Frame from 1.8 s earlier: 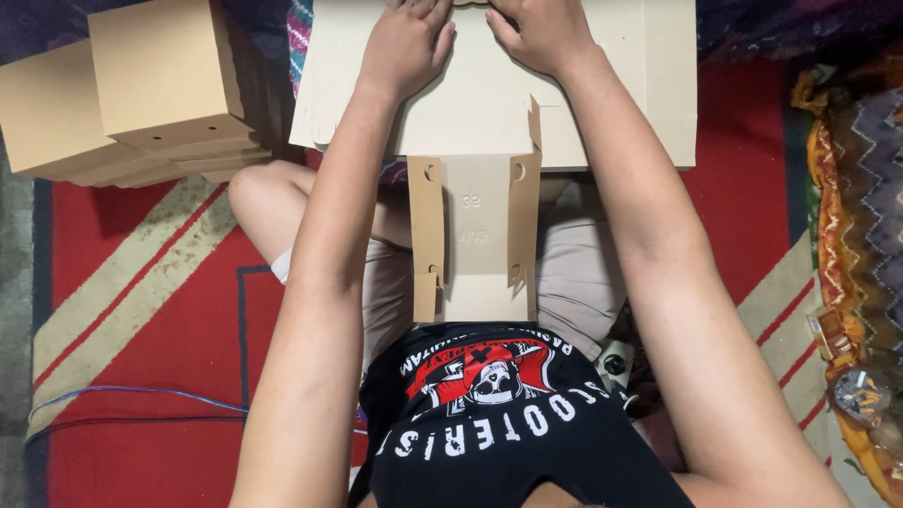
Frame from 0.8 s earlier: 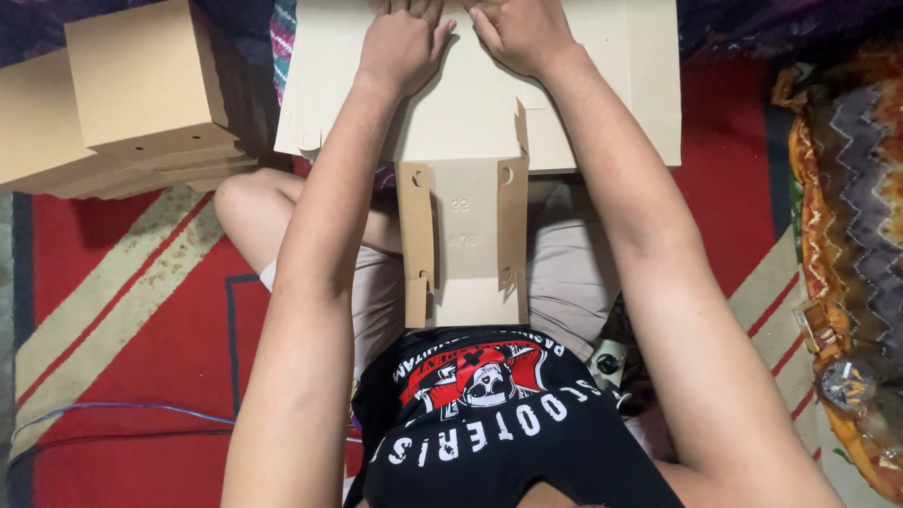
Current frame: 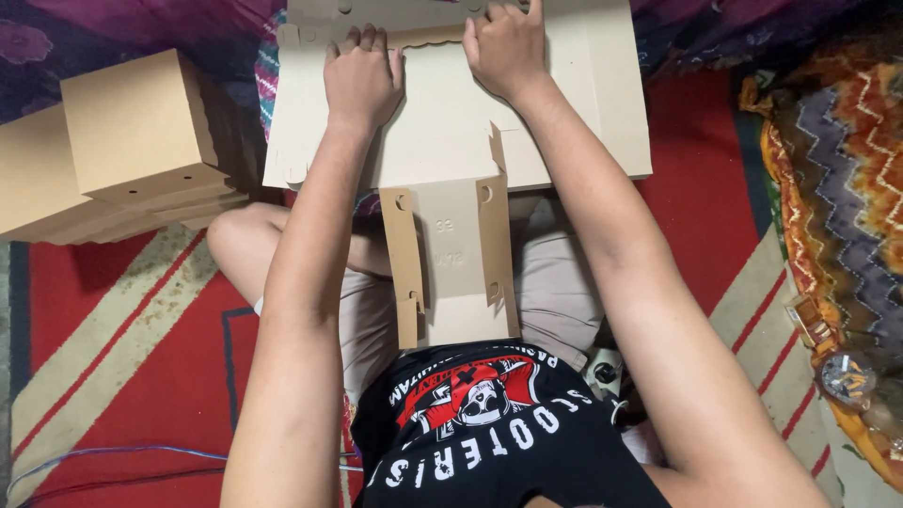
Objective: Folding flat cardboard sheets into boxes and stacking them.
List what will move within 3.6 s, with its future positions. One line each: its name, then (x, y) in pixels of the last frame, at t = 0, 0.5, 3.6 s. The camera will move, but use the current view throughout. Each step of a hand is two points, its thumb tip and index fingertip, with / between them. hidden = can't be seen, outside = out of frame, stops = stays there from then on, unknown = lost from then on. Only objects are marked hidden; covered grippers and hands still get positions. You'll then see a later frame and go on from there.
left hand: (395, 50)/(377, 33) (421, 60)/(414, 28) (346, 47)/(348, 33)
right hand: (471, 21)/(484, 34) (459, 39)/(461, 31) (557, 18)/outside

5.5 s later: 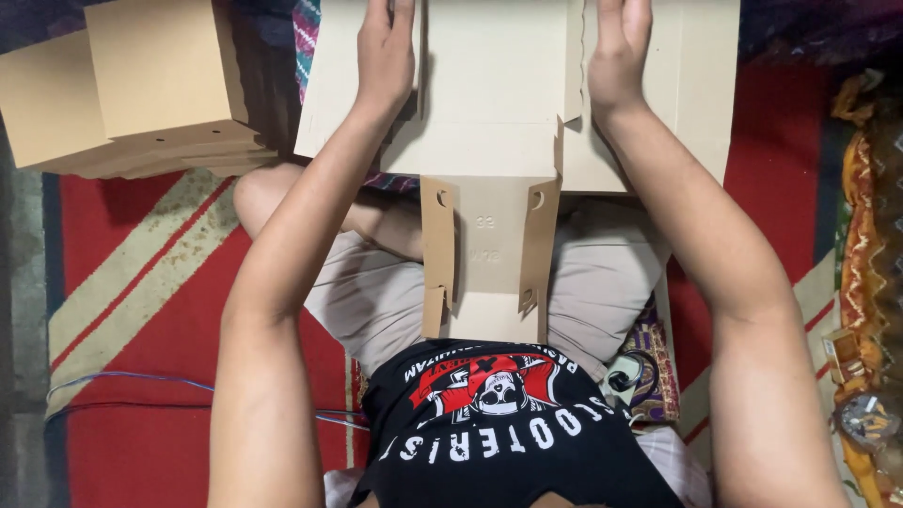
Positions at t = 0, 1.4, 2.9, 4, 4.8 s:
brown die-cut cardboard box blank: (491, 167) (506, 165) (503, 156) (503, 155) (510, 167)
left hand: (405, 1)/outside (506, 76)/(486, 16) (452, 141)/(454, 60) (452, 148)/(456, 65) (441, 108)/(450, 80)

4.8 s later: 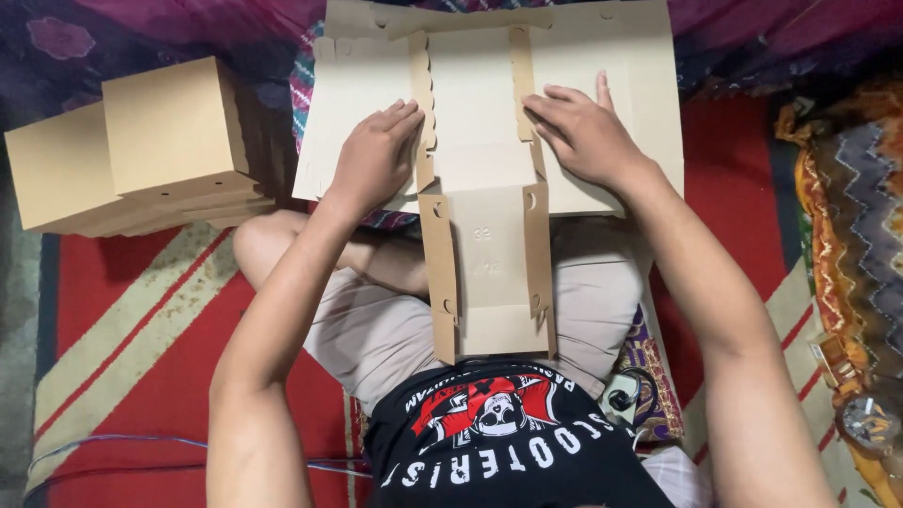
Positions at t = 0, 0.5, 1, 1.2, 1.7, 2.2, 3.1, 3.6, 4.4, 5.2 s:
brown die-cut cardboard box blank: (481, 186) (482, 189) (481, 192) (482, 193) (489, 137) (486, 148) (482, 108) (481, 113) (478, 111) (480, 105)
left hand: (412, 137)/(418, 112) (420, 220)/(434, 190) (422, 221)/(449, 203) (425, 220)/(447, 199) (429, 210)/(425, 203) (434, 202)/(434, 183) (426, 163)/(421, 152) (426, 174)/(417, 140) (428, 171)/(407, 122) (428, 123)/(412, 74)
right hand: (540, 129)/(526, 104) (560, 203)/(542, 185) (543, 215)/(521, 198) (547, 211)/(523, 196) (550, 203)/(551, 183) (554, 199)/(535, 175) (544, 149)/(539, 127) (541, 158)/(545, 105) (541, 155)/(552, 88) (531, 137)/(548, 60)

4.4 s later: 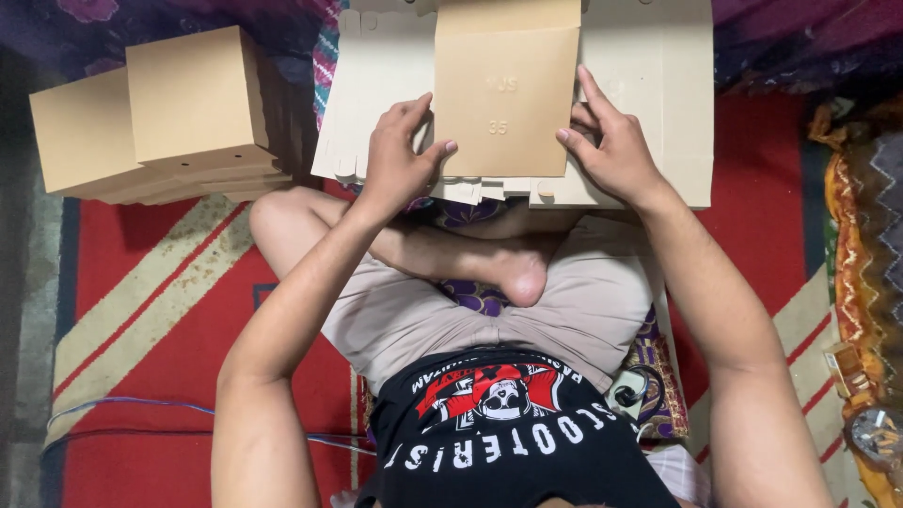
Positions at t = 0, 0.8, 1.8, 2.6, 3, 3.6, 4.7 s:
brown die-cut cardboard box blank: (504, 89) (505, 84) (499, 79) (495, 71) (496, 74) (495, 81) (500, 84)
left hand: (449, 148)/(430, 97) (451, 100)/(438, 49) (445, 103)/(437, 43) (438, 46)/(438, 32) (439, 30)/(447, 24) (484, 52)/(468, 20) (499, 67)/(476, 22)
right hand: (564, 137)/(580, 67) (555, 118)/(577, 40) (566, 42)/(564, 5) (557, 58)/(561, 12) (554, 59)/(558, 10) (554, 59)/(555, 27) (511, 122)/(530, 76)

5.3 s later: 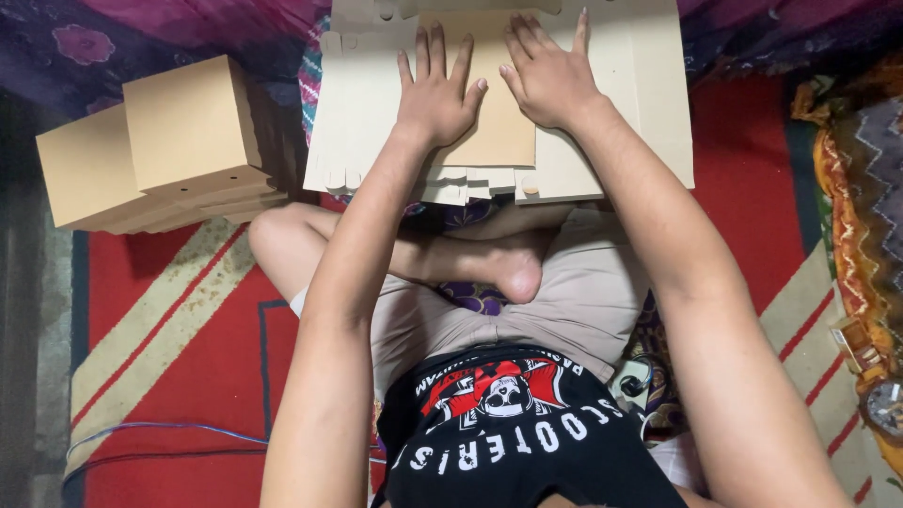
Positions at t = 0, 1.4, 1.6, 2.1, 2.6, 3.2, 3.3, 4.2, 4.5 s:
left hand: (481, 83)/(463, 38) (446, 85)/(456, 68) (457, 83)/(457, 69) (461, 92)/(454, 62) (469, 89)/(454, 56) (462, 86)/(457, 53) (462, 87)/(457, 54) (461, 83)/(455, 52) (463, 77)/(420, 10)
right hand: (503, 69)/(512, 28) (501, 82)/(498, 87) (494, 85)/(487, 87) (507, 84)/(486, 86) (509, 86)/(485, 85) (501, 85)/(484, 93) (496, 89)/(480, 92) (503, 82)/(482, 76) (514, 63)/outside

